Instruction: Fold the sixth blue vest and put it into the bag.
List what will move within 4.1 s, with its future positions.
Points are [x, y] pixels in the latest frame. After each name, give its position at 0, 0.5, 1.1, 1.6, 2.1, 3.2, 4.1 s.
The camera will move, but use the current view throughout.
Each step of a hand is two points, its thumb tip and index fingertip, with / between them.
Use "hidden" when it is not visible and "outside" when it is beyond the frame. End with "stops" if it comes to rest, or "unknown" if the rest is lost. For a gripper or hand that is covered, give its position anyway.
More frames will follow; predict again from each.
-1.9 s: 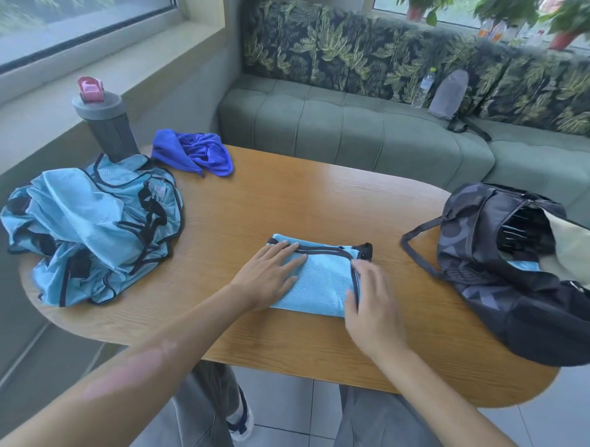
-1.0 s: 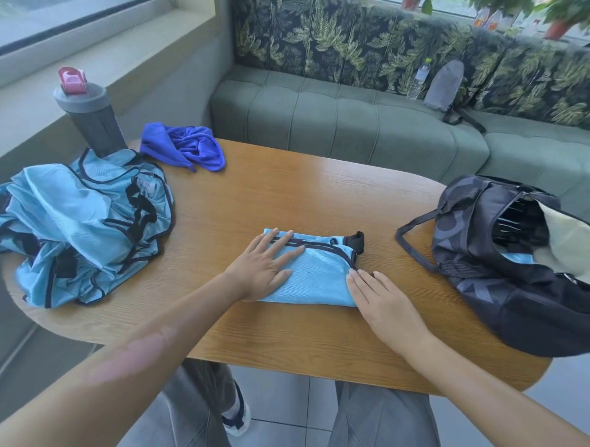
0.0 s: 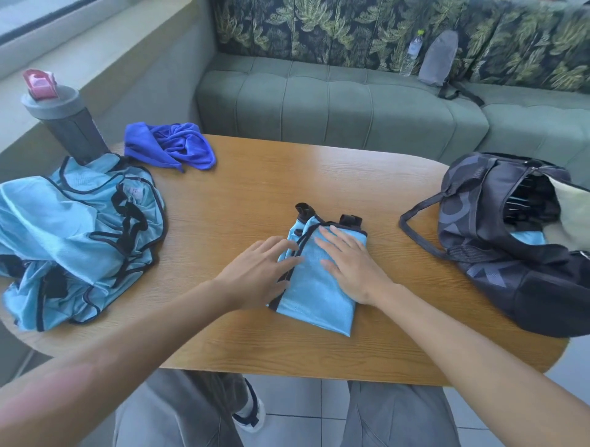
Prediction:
light blue vest with black trim: [318, 274] [314, 266] [314, 327] [317, 318] [313, 291] [315, 288] [377, 289]
left hand: [289, 281]/[302, 256] [265, 258]/[310, 245] [266, 379]/[298, 331] [301, 361]/[312, 327] [291, 278]/[281, 297] [309, 275]/[302, 257] [331, 273]/[334, 292]
right hand: [323, 258]/[317, 235] [328, 325]/[331, 280] [353, 383]/[343, 338] [351, 376]/[344, 339] [345, 276]/[351, 295] [337, 260]/[345, 239] [434, 264]/[363, 276]

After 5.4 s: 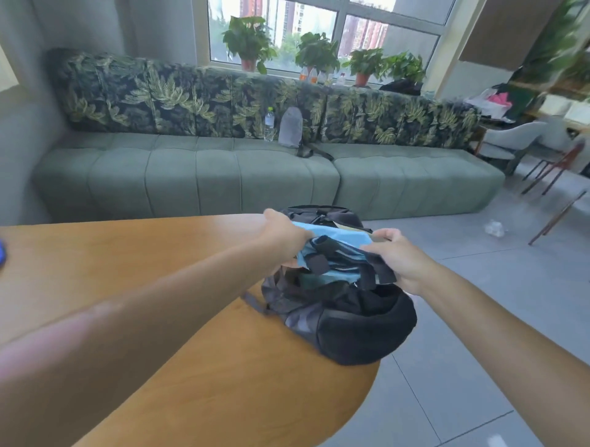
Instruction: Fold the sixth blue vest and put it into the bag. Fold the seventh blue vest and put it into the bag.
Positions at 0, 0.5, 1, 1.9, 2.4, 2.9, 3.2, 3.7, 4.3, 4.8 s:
light blue vest with black trim: [336, 253] [338, 262] [334, 273] [351, 269] [341, 269] [341, 273] hidden hidden hidden hidden
left hand: [311, 236]/[289, 222] [316, 263]/[319, 266] [306, 277]/[314, 279] [320, 271]/[313, 273] [318, 276]/[314, 278] [313, 291]/[306, 292] [333, 261]/[316, 269] [253, 267]/[250, 275] outside outside
right hand: [361, 247]/[367, 237] [354, 266]/[342, 263] [352, 282]/[344, 274] [376, 272]/[380, 275] [365, 275]/[354, 284] [361, 286]/[361, 295] [340, 273]/[328, 269] [313, 237]/[303, 234] [116, 379]/[105, 361] outside

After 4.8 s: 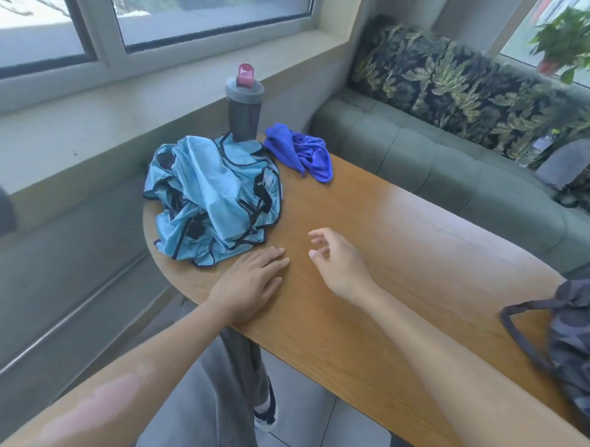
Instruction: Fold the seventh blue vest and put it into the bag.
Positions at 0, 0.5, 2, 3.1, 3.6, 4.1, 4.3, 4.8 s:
light blue vest with black trim: [212, 182] [218, 182] [410, 278] [404, 300] [409, 297] [418, 301] [413, 301] [398, 295]
left hand: [280, 277]/[288, 257] [278, 277]/[286, 257] [361, 259]/[339, 263] [349, 315]/[349, 306] [342, 271]/[349, 264] [424, 367]/[404, 353] [402, 342]/[396, 336] [291, 275]/[281, 279]
right hand: [312, 249]/[309, 236] [256, 186]/[259, 189] [424, 335]/[423, 323] [445, 337]/[467, 350] [489, 305]/[458, 324] [423, 374]/[423, 362] [418, 376]/[429, 390] [402, 399]/[431, 403]

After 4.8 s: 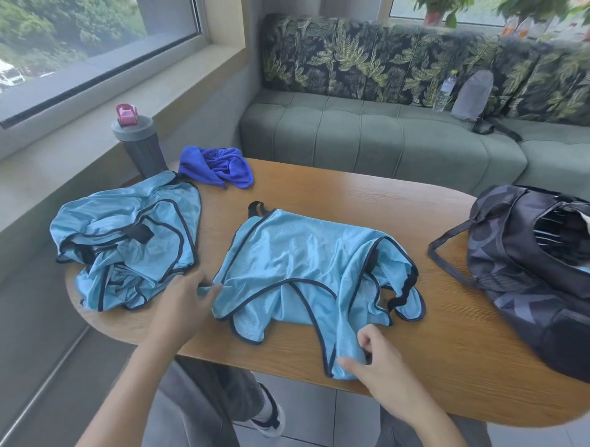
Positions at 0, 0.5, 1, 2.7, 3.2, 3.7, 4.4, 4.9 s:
light blue vest with black trim: [312, 269] [305, 292] [309, 322] outside outside outside hidden outside
left hand: [219, 285]/[210, 293] [198, 287]/[186, 290] [186, 293]/[191, 283] unknown
right hand: [338, 359]/[363, 352] [386, 360]/[409, 363] [418, 353]/[438, 316] unknown

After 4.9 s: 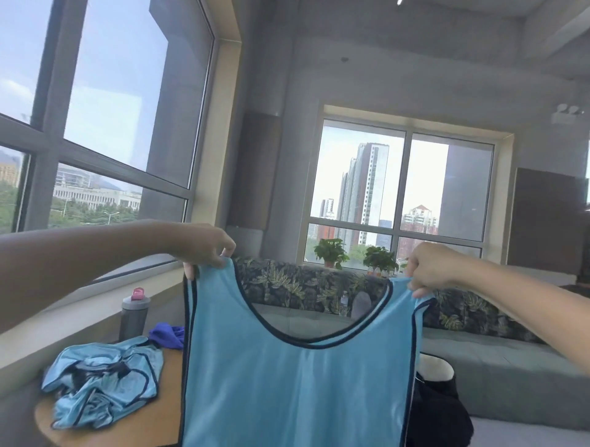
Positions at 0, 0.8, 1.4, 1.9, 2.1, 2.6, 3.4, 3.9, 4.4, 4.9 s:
light blue vest with black trim: [300, 392] [284, 323] [280, 274] [284, 275] [281, 297] [282, 296] [293, 317] [270, 403] [266, 434] [264, 426]
left hand: [228, 264]/[216, 264] [239, 214]/[235, 214] [258, 199]/[253, 201] [250, 242]/[249, 243] [243, 284]/[241, 284] [248, 255]/[245, 256] [246, 205]/[242, 208] [240, 325]/[239, 326] [230, 369]/[232, 362] [244, 362]/[239, 351]
right hand: [409, 282]/[411, 282] [358, 232]/[354, 230] [332, 211]/[330, 210] [326, 252]/[325, 251] [322, 292]/[322, 290] [331, 262]/[331, 261] [347, 216]/[349, 216] [311, 333]/[312, 334] [314, 369]/[310, 364] [305, 358]/[311, 354]

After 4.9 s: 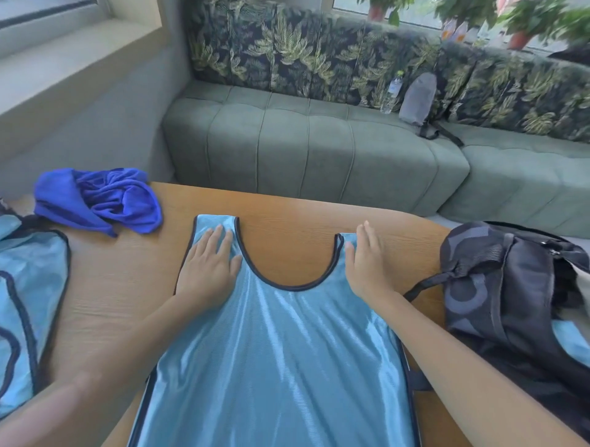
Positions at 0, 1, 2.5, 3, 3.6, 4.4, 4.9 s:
light blue vest with black trim: [281, 369] [277, 393] [271, 441] outside outside outside outside
left hand: [237, 253]/[226, 227] [207, 387]/[210, 344] outside outside outside unknown
right hand: [352, 244]/[362, 230] [366, 398]/[366, 355] outside outside outside outside outside

